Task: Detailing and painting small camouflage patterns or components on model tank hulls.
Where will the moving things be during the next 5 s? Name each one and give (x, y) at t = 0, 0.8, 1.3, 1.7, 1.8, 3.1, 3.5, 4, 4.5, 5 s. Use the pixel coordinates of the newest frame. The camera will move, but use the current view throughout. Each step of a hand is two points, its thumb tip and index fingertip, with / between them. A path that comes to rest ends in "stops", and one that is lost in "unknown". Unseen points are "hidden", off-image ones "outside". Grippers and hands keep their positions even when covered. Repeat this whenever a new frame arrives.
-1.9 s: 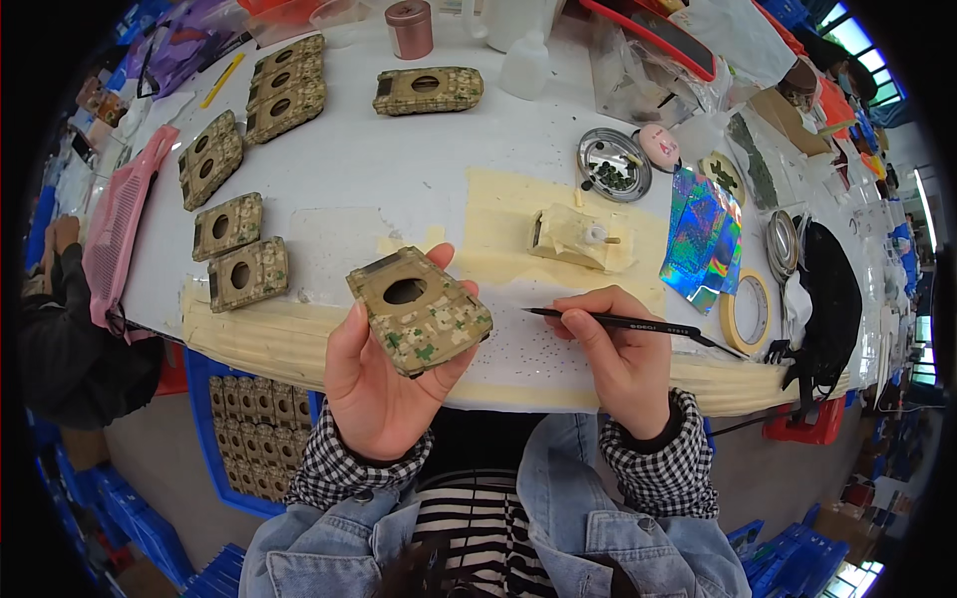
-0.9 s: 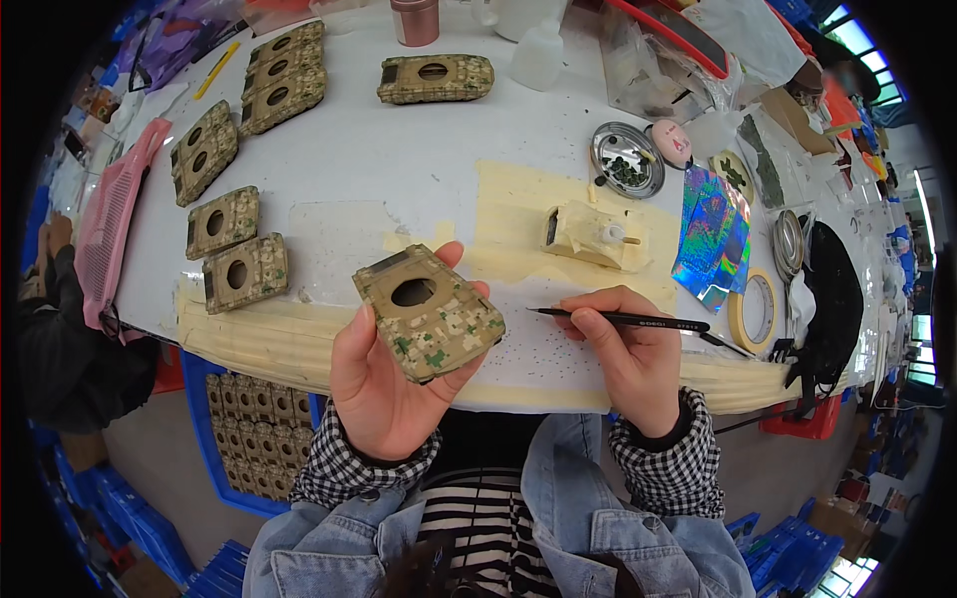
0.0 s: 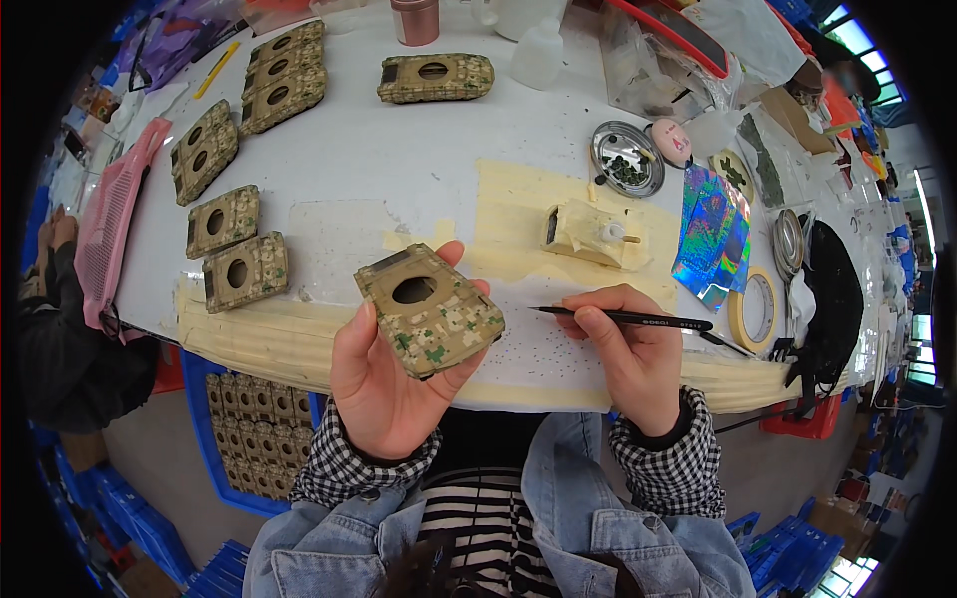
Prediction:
camouflage model tank hull: (428, 309) (506, 333) (507, 330) (507, 326) (506, 326) hidden (499, 324) (484, 318) (502, 326) (510, 330)
black tweezers: (625, 317) (698, 305) (686, 306) (676, 302) (673, 302) (674, 305) (743, 296) (675, 262) (695, 352) (646, 338)
small wooden applicator stick: (631, 238) (631, 238) (631, 238) (631, 238) (631, 238) (631, 238) (632, 237) (634, 237) (641, 345) (566, 344)
left hand: (352, 297)/(425, 244) (462, 305)/(518, 268) (466, 304)/(518, 274) (472, 305)/(510, 272) (474, 304)/(509, 273) unknown
right hand: (579, 313)/(570, 305) (659, 307)/(627, 314) (631, 315)/(598, 326) (623, 312)/(596, 324) (620, 312)/(593, 323) (615, 310)/(590, 321) (717, 277)/(676, 260) (638, 245)/(655, 225) (611, 344)/(633, 310) (566, 346)/(582, 320)

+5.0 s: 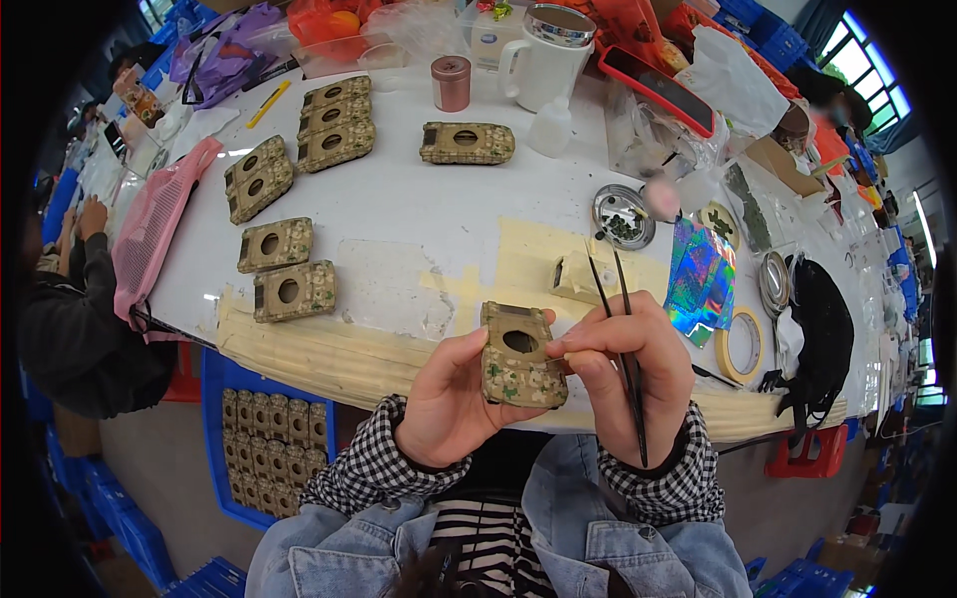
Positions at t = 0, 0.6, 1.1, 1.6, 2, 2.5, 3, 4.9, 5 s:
camouflage model tank hull: (522, 354) (522, 355) (493, 351) (456, 346) (461, 347) (469, 347) (469, 349) hidden (470, 351)
black tweezers: (627, 351) (624, 352) (686, 304) (689, 351) (660, 357) (652, 354) hidden (651, 356) (651, 356)
small wooden applicator stick: (565, 357) (563, 356) (637, 274) (616, 283) stops
left hand: (473, 326)/(540, 316) (476, 327)/(539, 316) (442, 319)/(515, 302) (401, 317)/(486, 290) (403, 317)/(490, 292) (415, 316)/(499, 294) (417, 314)/(496, 295) unknown
right hand: (565, 359)/(577, 337) (564, 358)/(575, 336) (657, 275)/(668, 272) (669, 338)/(686, 294) (634, 355)/(623, 357) (620, 354)/(613, 357) unknown

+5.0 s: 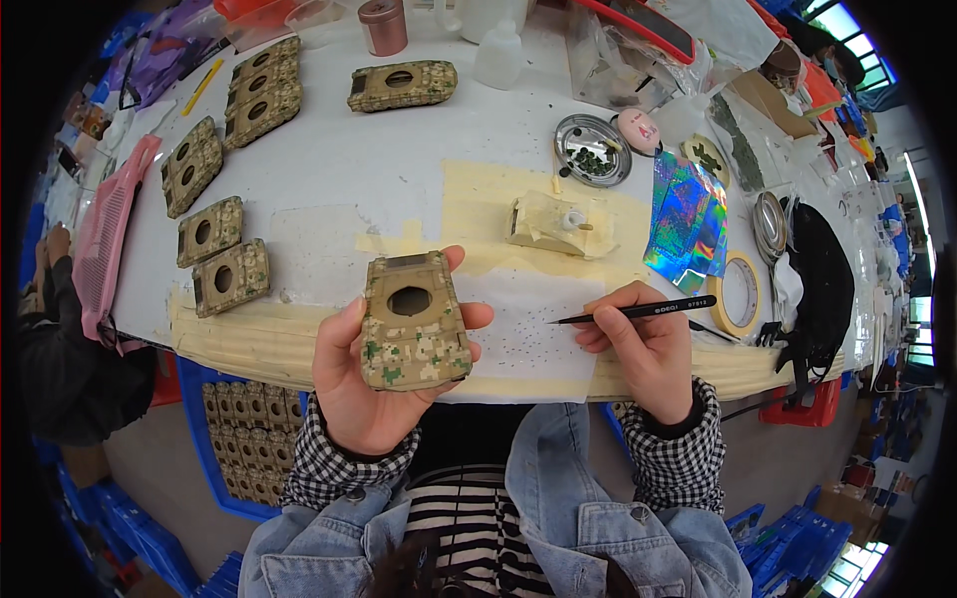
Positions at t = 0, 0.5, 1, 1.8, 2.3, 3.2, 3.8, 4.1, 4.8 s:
camouflage model tank hull: (414, 321) (426, 328) (462, 372) (494, 343) (497, 344) (503, 345) (507, 345) stops
black tweezers: (634, 311) (646, 319) (621, 407) (599, 471) (600, 471) (597, 471) (663, 414) (650, 401) (649, 396)
left hand: (346, 294)/(446, 257) (359, 297)/(447, 259) (407, 325)/(501, 289) (441, 309)/(521, 301) (445, 313)/(522, 300) unknown
right hand: (600, 311)/(594, 314) (610, 320)/(605, 317) (580, 401)/(601, 379) (565, 444)/(548, 435) (565, 440)/(548, 427) (569, 445)/(546, 429) (579, 437)/(591, 392) (551, 419)/(557, 376) (550, 412)/(553, 370)

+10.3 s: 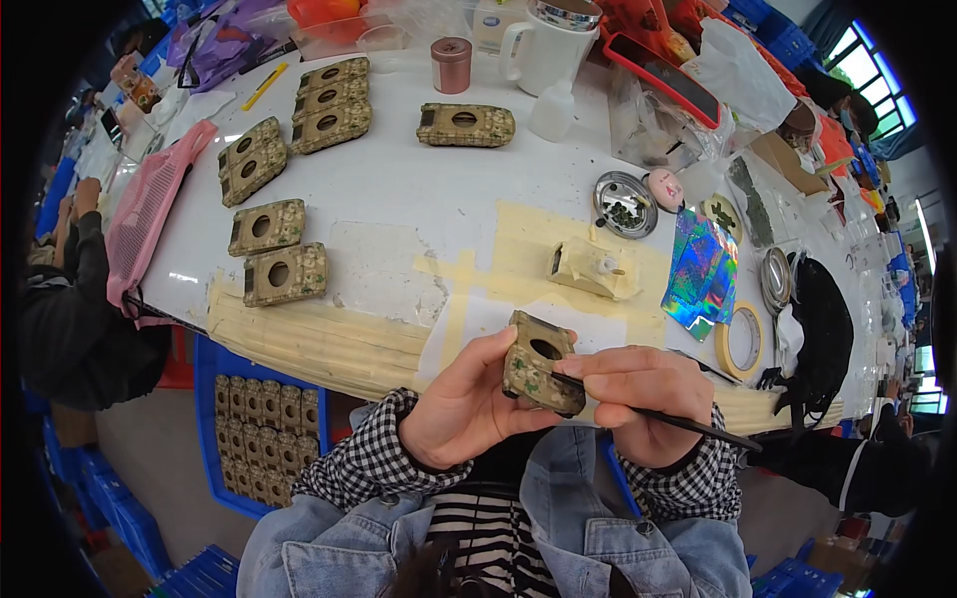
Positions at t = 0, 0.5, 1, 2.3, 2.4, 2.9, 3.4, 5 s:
camouflage model tank hull: (544, 365) (544, 365) hidden hidden hidden (541, 362) (519, 340) hidden
black tweezers: (656, 414) (658, 405) (657, 406) (658, 404) (658, 404) (697, 377) (669, 309) (652, 347)
small wooden applicator stick: (619, 271) (619, 271) (619, 271) (619, 271) (619, 271) (619, 271) (625, 271) (588, 339)

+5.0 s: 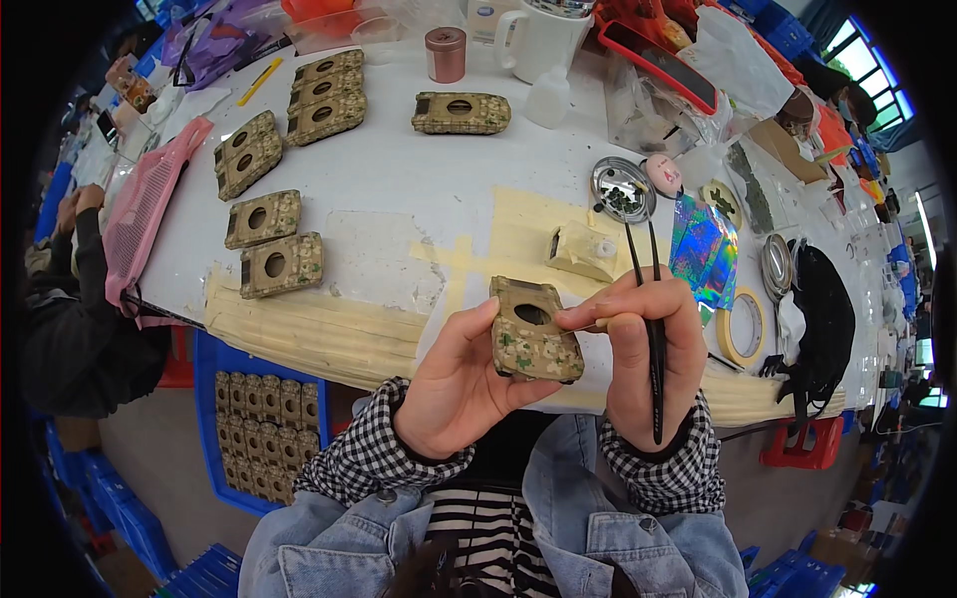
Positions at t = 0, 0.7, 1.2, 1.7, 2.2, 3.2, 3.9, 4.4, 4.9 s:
camouflage model tank hull: hidden (506, 330) (454, 323) (461, 333) (469, 334) (470, 336) (474, 334) (526, 347) (529, 348)
black tweezers: (653, 329) (680, 282) (687, 325) (655, 341) (650, 340) (649, 338) (658, 338) (681, 390) (664, 380)
small wooden applicator stick: (588, 321) (632, 245) (615, 252) stops
right hand: (611, 315)/(605, 308) (650, 241)/(659, 239) (672, 318)/(681, 266) (627, 340)/(620, 339) (620, 338)/(614, 339) (620, 335)/(614, 339) (631, 332)/(623, 339) (644, 396)/(640, 370) (624, 381)/(617, 363)

